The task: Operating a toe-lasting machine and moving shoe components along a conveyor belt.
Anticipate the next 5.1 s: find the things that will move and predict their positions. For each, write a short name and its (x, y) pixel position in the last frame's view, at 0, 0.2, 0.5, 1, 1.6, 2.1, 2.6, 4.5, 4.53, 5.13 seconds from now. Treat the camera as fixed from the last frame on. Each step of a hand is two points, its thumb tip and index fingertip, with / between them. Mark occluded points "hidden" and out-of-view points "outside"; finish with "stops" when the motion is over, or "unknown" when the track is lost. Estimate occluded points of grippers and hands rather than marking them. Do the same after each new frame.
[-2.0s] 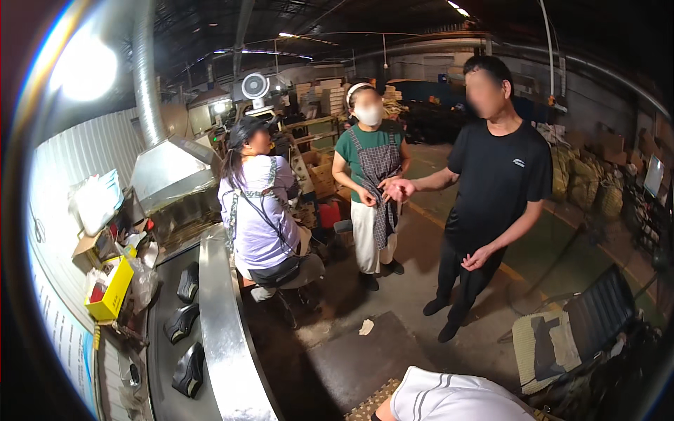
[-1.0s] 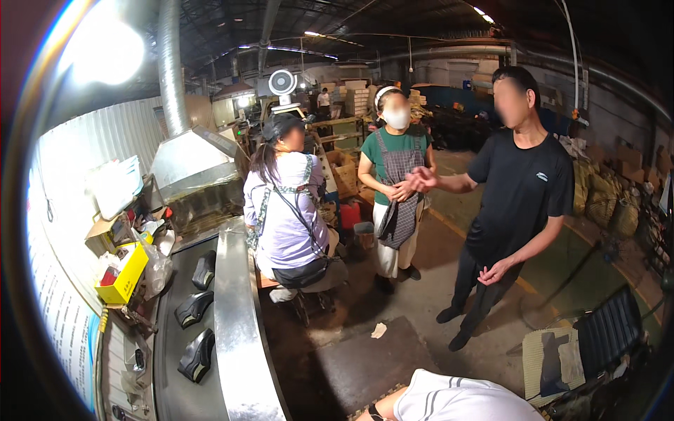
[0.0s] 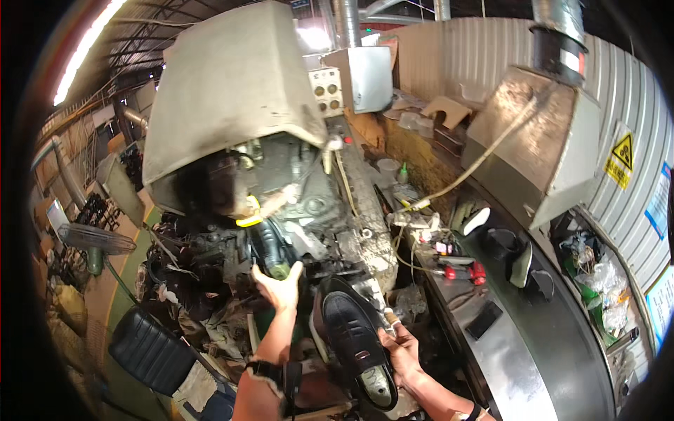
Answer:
black loafer on a green last: (272, 250) (273, 248) hidden hidden hidden hidden hidden outside stops
black loafer on a green last: (355, 339) (313, 313) (293, 294) (281, 282) (283, 288) stops
black leather shoe upper: (539, 284) (539, 284) (539, 284) (539, 284) (539, 284) (539, 284) (539, 284) (539, 284) (539, 284) (570, 335)
left hand: (298, 267)/(257, 263) (300, 276)/(267, 261) (266, 313)/(274, 301) (270, 287)/(281, 286) (273, 294)/(279, 300) (272, 297)/(280, 298) (304, 374)/(296, 358) (408, 362)/(409, 354) (404, 361)/(404, 355) (513, 330)/(512, 317)
right hand: (382, 332)/(387, 317) (348, 313)/(357, 300) (324, 296)/(332, 291) (308, 281)/(319, 277) (307, 279)/(318, 273) (313, 285)/(320, 283) (388, 343)/(406, 338) (561, 393)/(563, 398) (552, 375)/(558, 382) (557, 374)/(555, 371)

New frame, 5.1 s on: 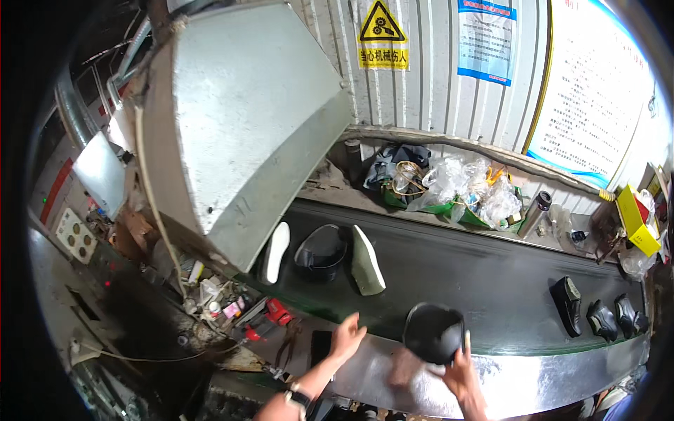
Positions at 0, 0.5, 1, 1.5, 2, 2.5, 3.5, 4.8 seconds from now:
black leather shoe upper: (434, 333) (462, 374) (440, 399) (423, 386) (407, 398) outside outside outside
green shoe last with insole: (365, 262) (389, 293) (416, 360) (428, 411) outside outside outside outside
left hand: (371, 329)/(359, 314) (379, 326)/(379, 303) (412, 368)/(428, 379) (408, 340)/(400, 343) (394, 364)/(381, 361) (292, 409)/(288, 407) outside outside
right hand: (465, 347)/(463, 333) (484, 408)/(472, 406) outside/(461, 411) outside/(443, 400) outside/(432, 410) outside/(347, 407) outside outside/(186, 415)

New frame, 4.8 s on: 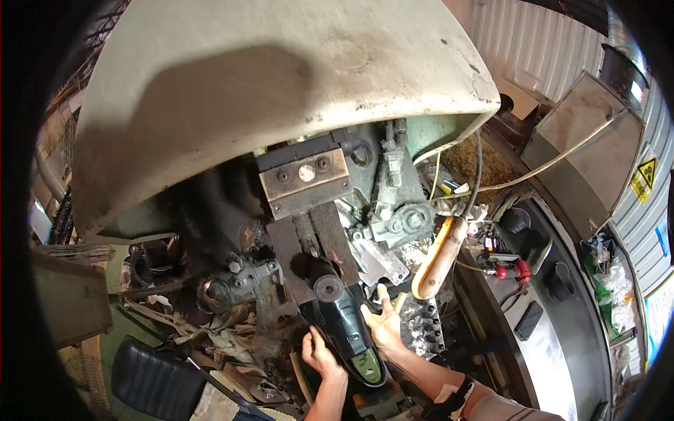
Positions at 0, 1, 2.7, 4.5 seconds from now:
black loafer on a green last: hidden hidden (584, 386) (591, 402)
black leather shoe upper: (559, 282) (559, 282) (559, 282) (560, 366)
green shoe last with insole: (538, 258) (538, 258) (538, 258) (575, 334)
left hand: (311, 328)/(322, 332) (344, 381)/(344, 380) (452, 389)/(456, 384) (557, 334)/(557, 346)
right hand: (364, 307)/(384, 289) (423, 322)/(446, 308) (591, 397)/(588, 404) (547, 401)/(548, 395)

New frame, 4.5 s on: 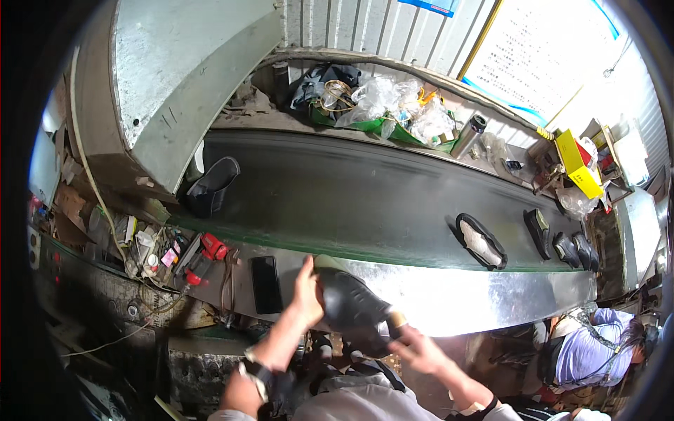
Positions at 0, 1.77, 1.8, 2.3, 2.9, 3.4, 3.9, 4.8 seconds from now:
black leather shoe upper: (354, 307) outside outside outside outside outside outside outside
green shoe last with insole: (327, 264) outside outside outside outside stops
left hand: (313, 270)/(332, 277) outside outside outside outside outside outside outside
right hand: (389, 345)/(388, 329) outside/(200, 400) outside/(194, 406) outside outside/(158, 411) outside/(158, 416) (170, 409)/(175, 388) outside

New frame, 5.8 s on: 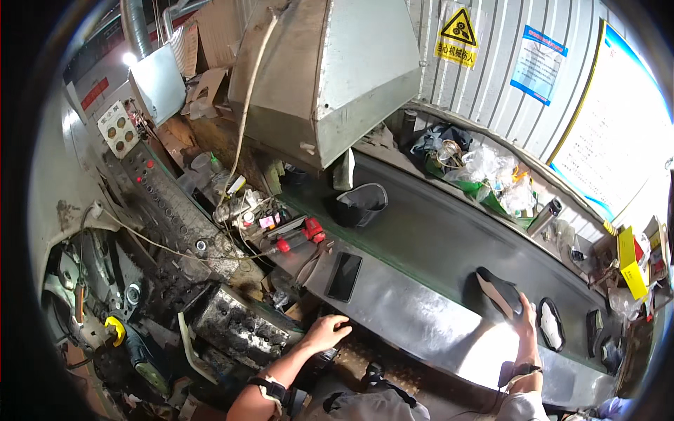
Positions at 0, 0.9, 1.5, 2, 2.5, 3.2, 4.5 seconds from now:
black leather shoe upper: (499, 293) (525, 307) stops
green shoe last with insole: (495, 296) (525, 308) stops
black leather shoe upper: (360, 205) (415, 258) (458, 293) (414, 315) (415, 329) (400, 340) (162, 354)
green shoe last with insole: (343, 171) (344, 174) (408, 254) (414, 268) (424, 356) (411, 374) (168, 381)
left hand: (359, 327)/(356, 317) (361, 197)/(343, 179) (405, 309)/(412, 306) (409, 269)/(413, 284) (406, 286)/(398, 293) (396, 301)/(385, 301) (158, 362)/(164, 355)
right hand: (533, 305)/(529, 306) (442, 290)/(444, 288) (479, 325)/(467, 316) (415, 365)/(422, 358) (406, 370)/(438, 346) (420, 343)/(439, 323) (169, 339)/(182, 324)

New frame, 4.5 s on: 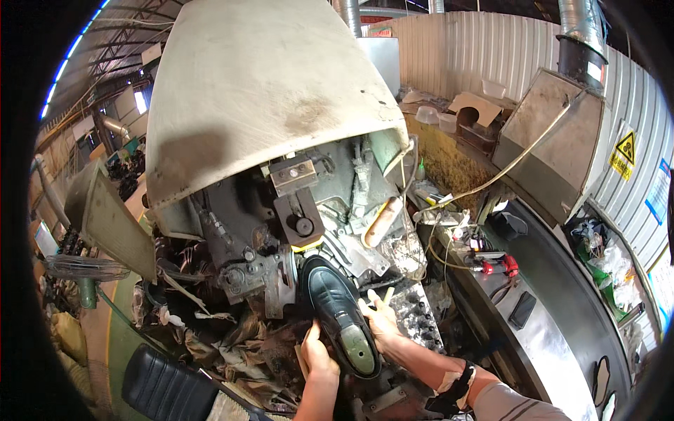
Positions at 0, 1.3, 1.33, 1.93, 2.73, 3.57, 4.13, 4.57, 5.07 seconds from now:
black leather shoe upper: hidden hidden hidden hidden (470, 356) (586, 363) (598, 356) stops
green shoe last with insole: hidden hidden hidden hidden (508, 388) (585, 366) (597, 357) stops
black leather shoe upper: (510, 225) (510, 225) (510, 225) (510, 225) (510, 225) (510, 225) (546, 269) (548, 289) (569, 328)
green shoe last with insole: hidden hidden hidden (506, 210) (506, 210) hidden hidden hidden (567, 274)
left hand: (314, 319)/(326, 314) (340, 353)/(343, 349) (349, 362)/(349, 358) (370, 404)/(365, 393) (440, 343)/(420, 306) (490, 324)/(494, 307) (543, 263)/(540, 262) (507, 249)/(503, 232) (539, 302)/(551, 296)
right hand: (359, 301)/(367, 292) (393, 300)/(400, 293) (405, 300)/(417, 291) (425, 297)/(443, 283) (480, 408)/(503, 360) (603, 368)/(595, 376) (561, 315)/(563, 326) (551, 313)/(555, 331) (568, 355)/(571, 355)

